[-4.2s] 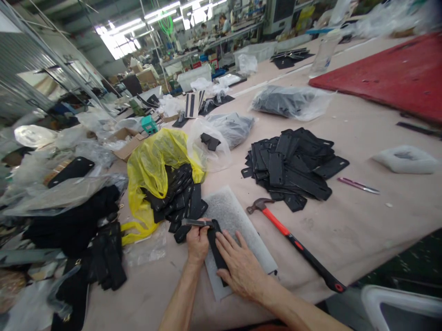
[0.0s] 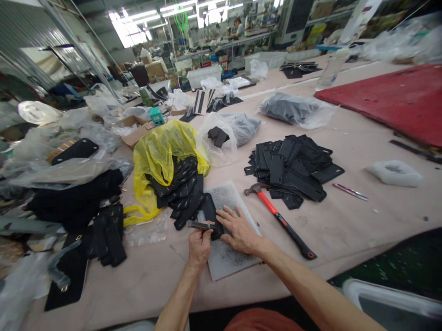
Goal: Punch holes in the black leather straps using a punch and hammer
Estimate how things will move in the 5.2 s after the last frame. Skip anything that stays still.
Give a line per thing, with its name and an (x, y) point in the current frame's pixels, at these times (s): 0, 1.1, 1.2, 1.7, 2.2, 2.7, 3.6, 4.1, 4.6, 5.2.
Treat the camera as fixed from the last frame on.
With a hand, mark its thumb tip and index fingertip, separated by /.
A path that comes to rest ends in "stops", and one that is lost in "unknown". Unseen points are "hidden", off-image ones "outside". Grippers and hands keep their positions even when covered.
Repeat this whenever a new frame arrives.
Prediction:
claw hammer with red and black handle: (278, 217) (278, 217) (278, 217) (278, 217) (277, 225) (265, 228) (286, 218) (285, 229) stops
metal hole punch: (200, 225) (208, 225) (210, 225) (211, 223) (214, 222) (209, 220) (213, 222) (211, 224) (186, 226) (180, 241)
black leather strap: (211, 215) (212, 213) (211, 213) (211, 213) (211, 213) (211, 213) (211, 213) (211, 213) (212, 217) (237, 200)
left hand: (210, 228)/(213, 225) (214, 229)/(218, 225) (214, 228)/(219, 224) (216, 228)/(219, 224) (216, 228)/(219, 227) (216, 230)/(219, 228) (214, 230)/(218, 227) (215, 229)/(218, 225) (197, 226)/(198, 224) (187, 241)/(190, 237)
right hand: (224, 236)/(216, 218) (223, 234)/(217, 216) (224, 235)/(217, 216) (238, 229)/(231, 217) (273, 227)/(275, 227) (275, 228)/(282, 235) (281, 226)/(289, 236) (236, 233)/(228, 220) (224, 234)/(218, 222) (238, 205)/(240, 195)

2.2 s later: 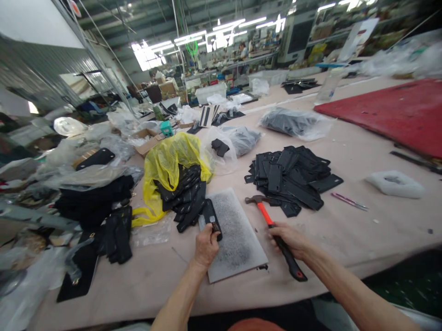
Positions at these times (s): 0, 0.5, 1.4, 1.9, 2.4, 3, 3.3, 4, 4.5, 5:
claw hammer with red and black handle: (274, 232) (255, 227) (279, 222) (287, 240) stops
metal hole punch: (213, 226) (208, 223) (213, 225) (211, 227) (187, 228) (181, 242) stops
black leather strap: (211, 218) (211, 218) (211, 218) (211, 218) (212, 222) (238, 207) (247, 209) (264, 182) (276, 164) (276, 164)
black leather strap: hidden hidden hidden hidden hidden hidden hidden hidden (196, 205) (226, 214)
left hand: (215, 232)/(218, 230) (214, 233)/(218, 231) (213, 233)/(217, 231) (214, 232)/(217, 229) (197, 228)/(199, 227) (187, 242)/(190, 240) (188, 242)/(192, 239) (189, 246)/(189, 237) (189, 243)/(190, 235) (189, 242)/(190, 236)
right hand: (269, 233)/(271, 232) (258, 223)/(265, 231) (271, 227)/(279, 238) (232, 236)/(226, 224) (222, 238)/(217, 226) (237, 211)/(239, 202) (253, 203)/(257, 198) unknown

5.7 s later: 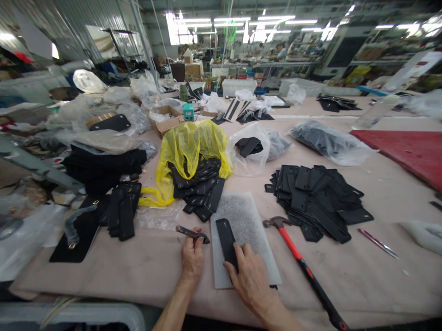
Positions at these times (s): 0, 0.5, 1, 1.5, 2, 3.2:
metal hole punch: (193, 234) (206, 217) (213, 218) (214, 219) (217, 217) (225, 221)
black leather strap: (227, 245) (227, 243) (229, 241) (229, 240) (229, 240) (232, 254)
left hand: (199, 237)/(200, 230) (217, 222)/(219, 216) (222, 221)/(224, 217) (224, 221)/(226, 218) (225, 220)/(227, 218) (226, 222)/(229, 220)
right hand: (231, 260)/(233, 245) (226, 260)/(230, 244) (228, 257)/(232, 242) (228, 256)/(232, 240) (229, 256)/(232, 240) (294, 256)/(297, 260)

